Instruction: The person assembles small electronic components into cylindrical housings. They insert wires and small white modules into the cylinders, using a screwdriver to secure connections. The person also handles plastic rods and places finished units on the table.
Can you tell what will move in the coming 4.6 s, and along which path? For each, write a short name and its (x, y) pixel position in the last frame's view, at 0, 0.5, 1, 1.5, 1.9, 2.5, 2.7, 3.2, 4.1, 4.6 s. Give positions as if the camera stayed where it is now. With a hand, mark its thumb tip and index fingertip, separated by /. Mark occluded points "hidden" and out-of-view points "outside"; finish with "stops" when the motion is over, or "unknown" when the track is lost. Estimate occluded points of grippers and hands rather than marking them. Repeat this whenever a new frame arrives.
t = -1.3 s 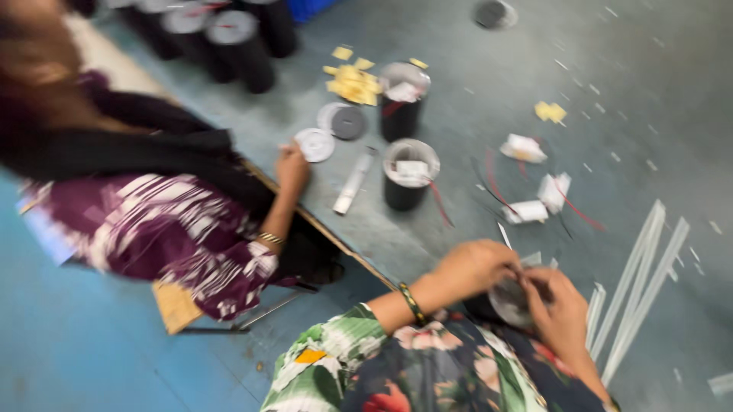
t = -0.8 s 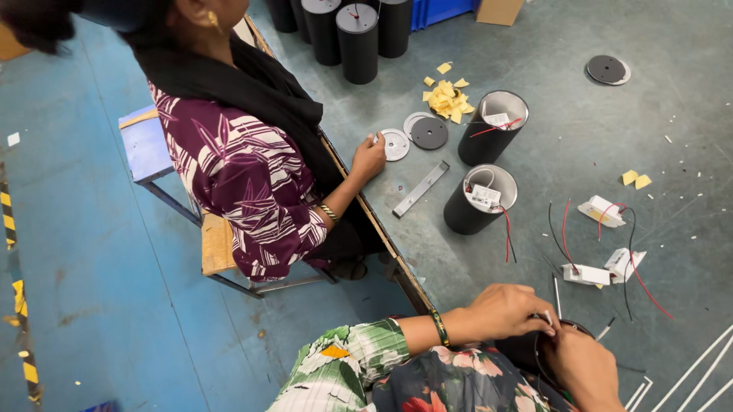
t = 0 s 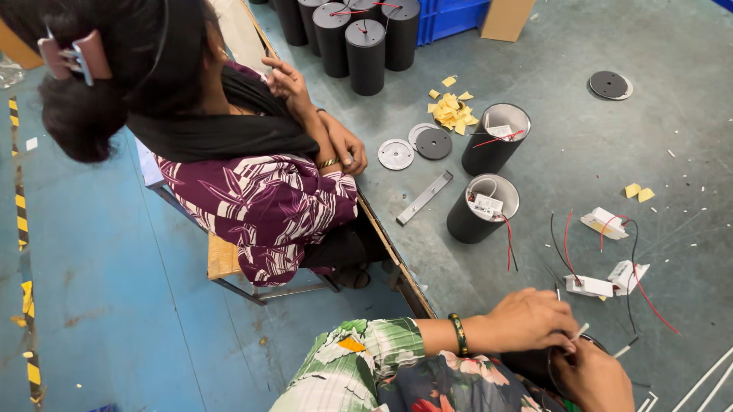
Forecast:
black cylindrical housing: (547, 362) (545, 366) (554, 364) (551, 367) (547, 355) (548, 357) (546, 356) (545, 356) (538, 357) (534, 356)
short white sleeve tube: (580, 332) (586, 325) (590, 337) (612, 372) (588, 343) (601, 354) (603, 353) (588, 347) (580, 337) (564, 338)
left hand: (568, 351)/(568, 340) (564, 351)/(572, 339) (570, 341)/(583, 335) (550, 354)/(561, 339) (525, 329)/(524, 315) (514, 385)/(529, 337) (514, 375)/(530, 338) (513, 381)/(533, 339) (531, 332)/(531, 332) (524, 336)/(529, 332)
right hand: (555, 352)/(566, 344) (557, 355)/(566, 348) (568, 353)/(579, 342) (581, 360)/(581, 351) (566, 343)/(570, 338) (574, 354)/(576, 353) (569, 352)/(572, 354) (557, 350)/(566, 342) (553, 349)/(563, 339) (544, 345)/(557, 340)

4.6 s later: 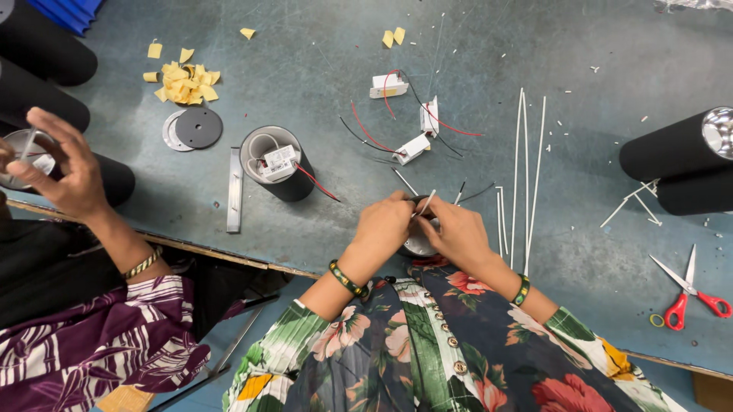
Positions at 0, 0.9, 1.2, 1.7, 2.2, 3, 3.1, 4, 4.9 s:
black cylindrical housing: (420, 231) (399, 235) (373, 219) (372, 213) (407, 226) (417, 232) (414, 232) (382, 225) (377, 219)
short white sleeve tube: (426, 203) (407, 225) (388, 217) (387, 218) (385, 218) (445, 219) (442, 219) (403, 223) (401, 219)
left hand: (406, 221)/(408, 215) (379, 223)/(390, 212) (358, 200)/(361, 192) (355, 201)/(356, 192) (398, 213)/(395, 206) (398, 214)/(399, 211) (400, 219)/(396, 212) (371, 216)/(373, 206) (366, 209)/(366, 206)
right hand: (419, 219)/(423, 208) (401, 230)/(406, 219) (381, 238)/(388, 226) (377, 244)/(385, 230) (411, 257)/(416, 244) (423, 268)/(430, 255) (417, 269)/(425, 254) (383, 264)/(395, 250) (378, 259)/(391, 248)

